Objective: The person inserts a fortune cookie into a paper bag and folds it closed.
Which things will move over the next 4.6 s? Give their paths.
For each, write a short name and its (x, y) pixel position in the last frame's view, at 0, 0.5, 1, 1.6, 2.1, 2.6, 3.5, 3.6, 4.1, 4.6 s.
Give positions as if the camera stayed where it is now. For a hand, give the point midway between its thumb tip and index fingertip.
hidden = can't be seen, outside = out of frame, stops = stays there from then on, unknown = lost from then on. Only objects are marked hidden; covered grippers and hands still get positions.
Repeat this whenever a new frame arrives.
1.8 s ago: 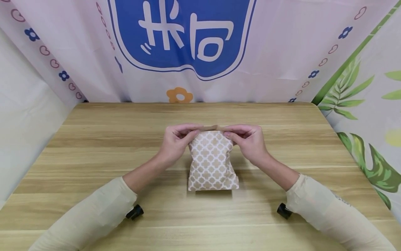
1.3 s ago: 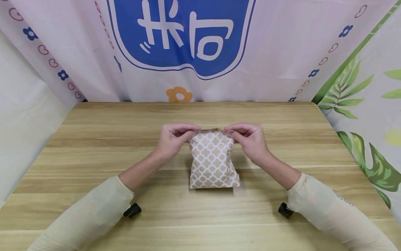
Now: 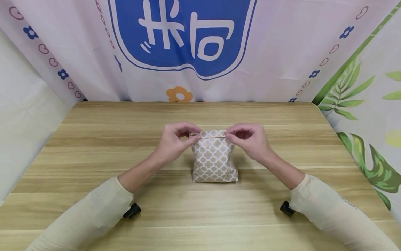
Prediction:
right hand: (222, 134) (221, 133) (220, 133) (204, 137) (210, 138) (216, 135) (219, 133) (216, 134) stops

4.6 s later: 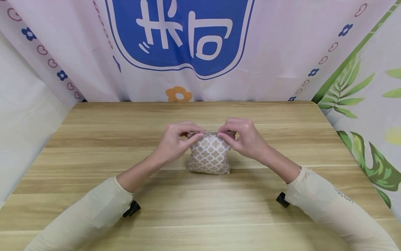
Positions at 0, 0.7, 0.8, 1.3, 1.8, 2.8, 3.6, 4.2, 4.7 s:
right hand: (213, 136) (212, 135) (212, 135) (212, 135) (218, 134) (199, 136) (214, 134) (218, 132) (216, 135)

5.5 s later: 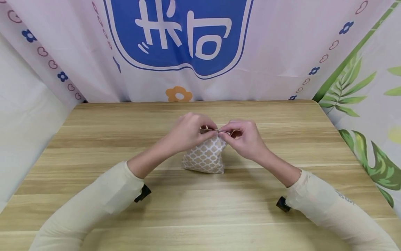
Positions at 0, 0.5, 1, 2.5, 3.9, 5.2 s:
left hand: (212, 132) (211, 133) (204, 132) (188, 129) (192, 131) (197, 134)

